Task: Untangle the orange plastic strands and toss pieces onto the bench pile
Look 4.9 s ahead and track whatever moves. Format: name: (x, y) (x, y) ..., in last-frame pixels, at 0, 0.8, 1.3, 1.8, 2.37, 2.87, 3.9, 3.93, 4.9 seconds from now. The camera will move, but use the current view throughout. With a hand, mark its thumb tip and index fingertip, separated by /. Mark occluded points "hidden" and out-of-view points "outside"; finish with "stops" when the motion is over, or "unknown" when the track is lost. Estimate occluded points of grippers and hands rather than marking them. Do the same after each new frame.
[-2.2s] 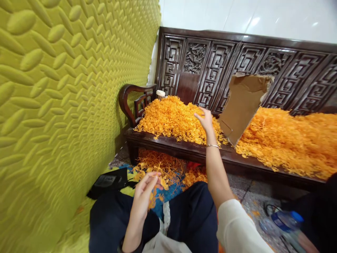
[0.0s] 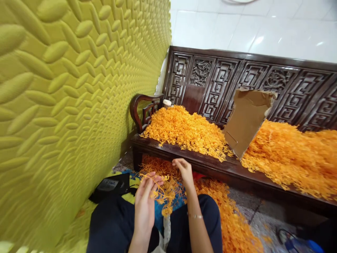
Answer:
tangled orange plastic sprig: (164, 191) (166, 197) (202, 225) (166, 202) (159, 180) (168, 187) (149, 209) (151, 206) (176, 175)
left hand: (152, 179)/(153, 175) (173, 192)/(174, 193) (211, 232)/(216, 238) (164, 194)/(170, 194) (151, 175)/(155, 167) (170, 190)/(170, 194) (157, 199)/(157, 208) (158, 198)/(159, 207) (194, 222)/(201, 213)
right hand: (177, 159)/(175, 161) (182, 189)/(183, 189) (231, 197)/(236, 202) unknown

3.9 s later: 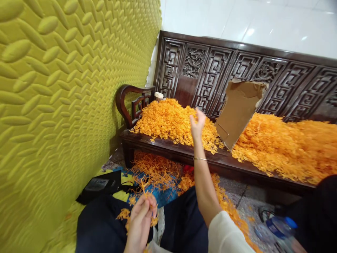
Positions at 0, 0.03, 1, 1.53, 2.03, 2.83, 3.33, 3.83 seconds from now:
tangled orange plastic sprig: (140, 211) (141, 207) (168, 173) (168, 177) (156, 179) (164, 188) (175, 200) (160, 194)
left hand: (148, 200)/(149, 208) (149, 199)/(150, 207) (187, 221)/(195, 211) (159, 184)/(166, 182) (154, 177)/(156, 176) (162, 193)/(163, 197) (166, 212)/(171, 212) (152, 209)/(155, 212)

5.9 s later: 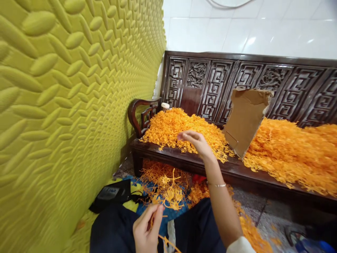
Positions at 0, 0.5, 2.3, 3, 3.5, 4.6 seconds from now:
tangled orange plastic sprig: (170, 197) (174, 217) hidden (168, 196) (181, 212) (169, 202)
left hand: (162, 210)/(164, 213) (162, 211)/(163, 220) unknown
right hand: (183, 136)/(179, 137) (173, 205)/(168, 192) (263, 107)/(261, 108) (172, 184)/(172, 182) (219, 170)/(222, 174) (174, 187)/(176, 184)

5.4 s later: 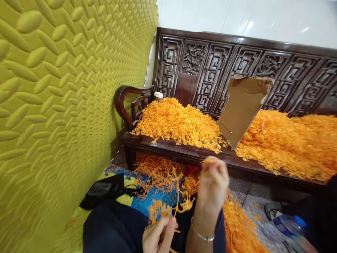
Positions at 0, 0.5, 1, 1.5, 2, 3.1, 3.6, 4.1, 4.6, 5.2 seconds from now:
tangled orange plastic sprig: (171, 207) (161, 194) (157, 189) (171, 196) (153, 216) (128, 192) (134, 199) (165, 205) (147, 199) (152, 194)
small orange plastic piece: hidden hidden hidden hidden hidden hidden hidden (192, 173) (207, 105) hidden
left hand: (172, 220)/(176, 230) (155, 197)/(157, 200) (152, 189)/(153, 191) (173, 198)/(175, 206) (154, 214)/(154, 221) (159, 196)/(159, 201) (163, 200)/(165, 204) (167, 212)/(174, 208) (136, 193)/(140, 188) (131, 184)/(149, 174)
right hand: (214, 164)/(216, 168) (187, 123)/(194, 116) (162, 183)/(161, 179) (183, 174)/(182, 175) (266, 153)/(264, 149) (158, 188)/(158, 179) (164, 186)/(163, 190) (200, 167)/(199, 172) (207, 113)/(211, 111) (163, 197)/(162, 185)

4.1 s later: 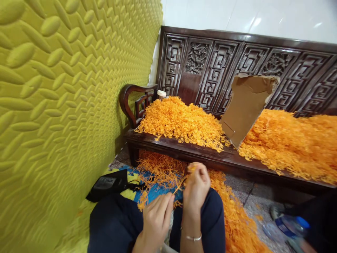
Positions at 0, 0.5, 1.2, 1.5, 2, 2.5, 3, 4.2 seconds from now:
tangled orange plastic sprig: (166, 198) (149, 192) (154, 187) (165, 178) (162, 175) (150, 213) (153, 183) (143, 191)
small orange plastic piece: (192, 169) (210, 104) hidden hidden hidden hidden hidden hidden
left hand: (168, 204)/(175, 201) (139, 186)/(143, 182) (134, 177)/(151, 168) (141, 195)/(159, 184) (156, 190)/(166, 180) (150, 184)/(154, 181) (156, 184)/(155, 182) (145, 186)/(151, 185)
right hand: (200, 164)/(199, 168) (209, 112)/(213, 110) (164, 190)/(163, 180) (174, 183)/(170, 179) (165, 196)/(166, 194) (158, 202)/(161, 198) (158, 197)/(158, 196) (218, 116)/(229, 112)

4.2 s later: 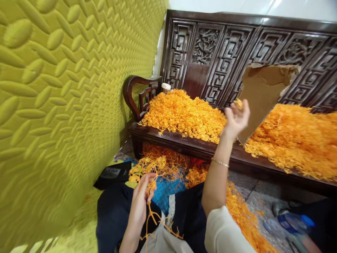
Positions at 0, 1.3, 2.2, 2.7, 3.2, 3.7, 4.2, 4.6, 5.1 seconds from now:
tangled orange plastic sprig: (147, 181) (171, 179) (157, 185) (165, 188) (160, 186) (177, 197) (183, 202) (182, 198) (185, 204)
small orange plastic piece: hidden (190, 172) (255, 117) hidden hidden hidden hidden hidden hidden
left hand: (149, 177)/(155, 176) (167, 184)/(172, 190) (144, 188)/(148, 183) (154, 183)/(156, 179) (152, 189)/(157, 189) (167, 203)/(167, 223) (176, 206)/(175, 226) (175, 207)/(170, 231) (174, 206)/(171, 228)
right hand: (227, 110)/(238, 105) (187, 177)/(186, 182) (252, 116)/(257, 113) (161, 173)/(156, 167) (160, 180)/(162, 173) (184, 171)/(186, 173) (197, 170)/(199, 174) (200, 178)/(201, 180) (201, 186)/(203, 187)

